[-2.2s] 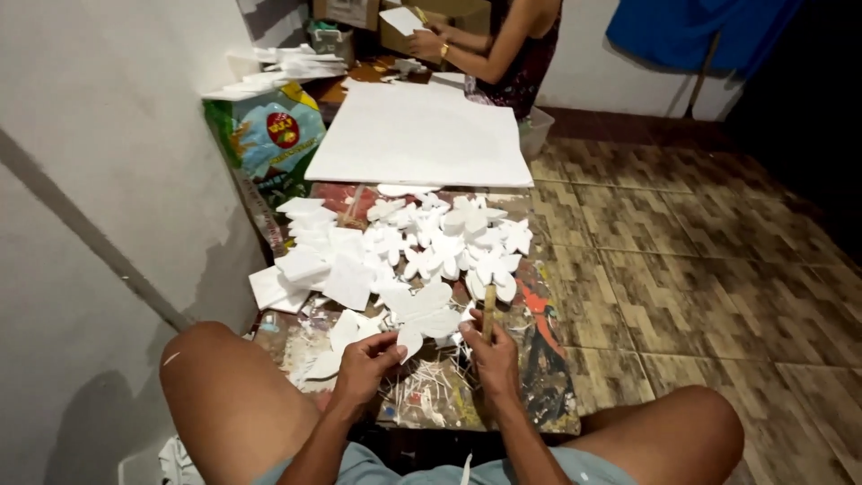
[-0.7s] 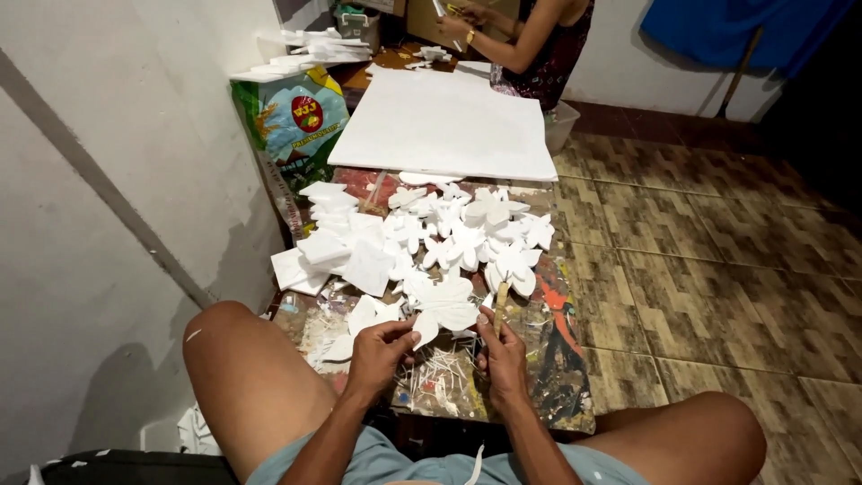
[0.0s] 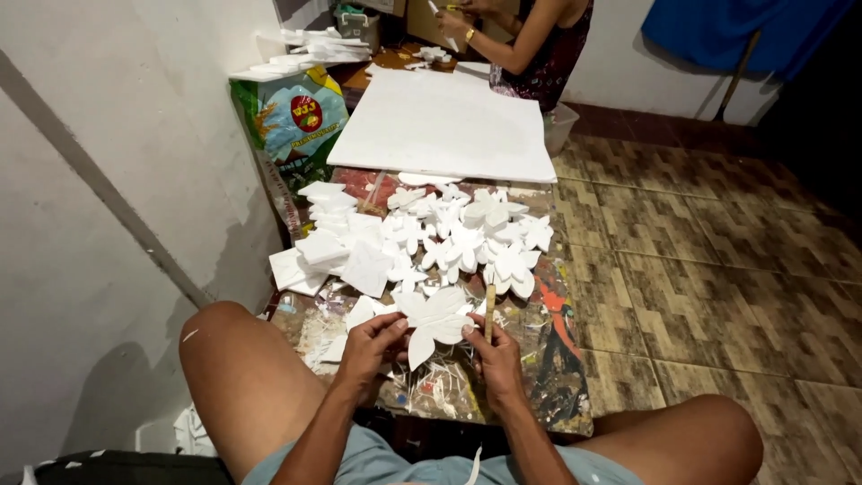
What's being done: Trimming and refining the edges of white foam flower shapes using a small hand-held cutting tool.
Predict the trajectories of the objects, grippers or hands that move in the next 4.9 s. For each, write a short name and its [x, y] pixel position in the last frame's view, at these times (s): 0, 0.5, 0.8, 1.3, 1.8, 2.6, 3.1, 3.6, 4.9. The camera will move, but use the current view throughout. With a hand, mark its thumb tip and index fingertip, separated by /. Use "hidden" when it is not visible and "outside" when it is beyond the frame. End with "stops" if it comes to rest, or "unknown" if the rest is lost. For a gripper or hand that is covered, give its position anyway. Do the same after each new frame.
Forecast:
large white foam flower cutout: [434, 318] [431, 321] [400, 297] [388, 288] [394, 287] [409, 324] [438, 327] [437, 312] [427, 308]
tan hand-held cutting tool: [489, 314] [487, 310] [496, 312] [459, 327] [457, 320] [480, 324] [487, 321] [477, 327] [502, 315]
left hand: [403, 324]/[408, 318] [411, 333]/[412, 339] [384, 318]/[388, 319] [378, 312]/[382, 315] [377, 307]/[383, 316] [381, 320]/[376, 334] [393, 312]/[407, 314] [419, 336]/[414, 315] [407, 325]/[403, 309]
right hand: [465, 334]/[468, 316] [463, 330]/[464, 314] [480, 327]/[480, 313] [458, 353]/[460, 332] [466, 334]/[443, 346] [469, 336]/[461, 327] [468, 337]/[467, 331] [453, 344]/[458, 337] [485, 326]/[479, 346]

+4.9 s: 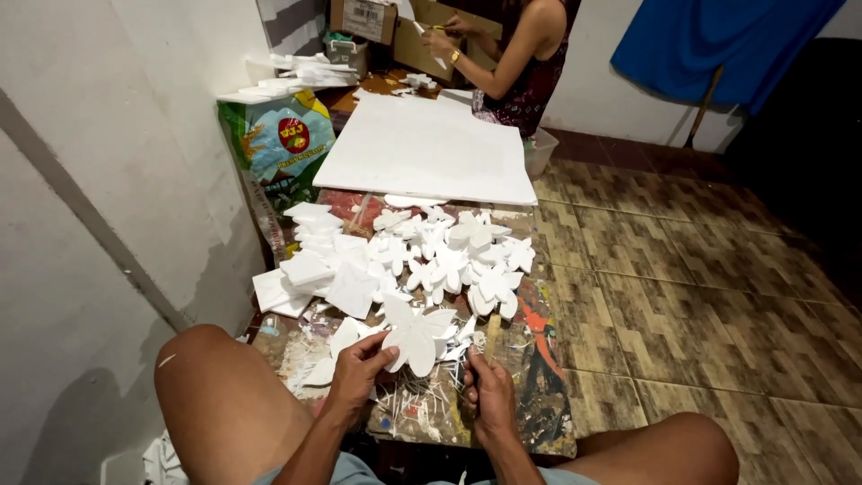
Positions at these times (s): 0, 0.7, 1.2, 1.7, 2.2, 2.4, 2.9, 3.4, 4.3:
large white foam flower cutout: [416, 333] [417, 334] [409, 384] [397, 367] [443, 319] [431, 328] [398, 322] [390, 317] [407, 327]
tan hand-held cutting tool: [490, 339] [492, 338] [476, 344] [445, 360] [483, 345] [465, 354] [490, 346] [474, 336] [454, 349]
left hand: [395, 350]/[392, 334] [396, 351]/[394, 334] [393, 371]/[399, 323] [392, 350]/[371, 307] [378, 338]/[383, 334] [418, 369]/[412, 348] [387, 346]/[385, 336] [385, 343]/[385, 341] [386, 339]/[387, 349]
right hand: [474, 350]/[468, 371] [474, 349]/[468, 368] [457, 364]/[457, 346] [432, 385]/[426, 375] [462, 365]/[461, 355] [441, 374]/[441, 362] [473, 361]/[472, 354] [468, 354]/[459, 351] [431, 365]/[436, 360]

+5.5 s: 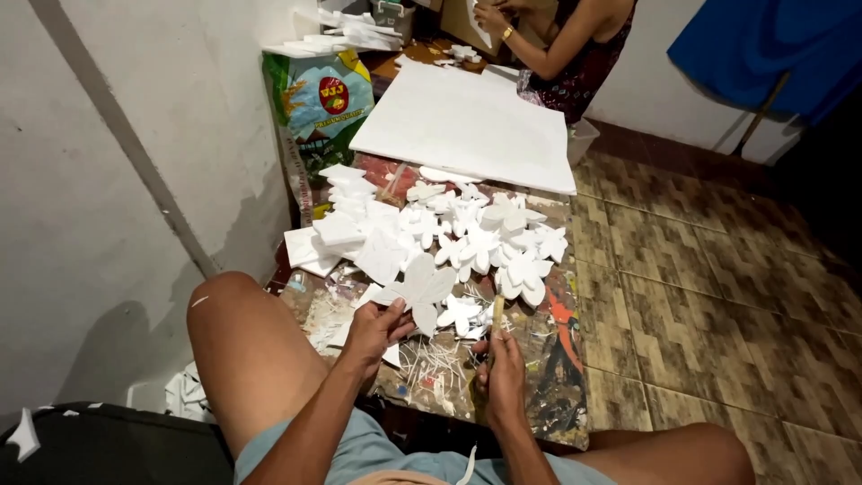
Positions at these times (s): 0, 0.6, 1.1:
tan hand-held cutting tool: [496, 323] [440, 335] [436, 339]
right hand: [496, 338]/[489, 330] [447, 358]/[442, 338] [448, 357]/[428, 354]

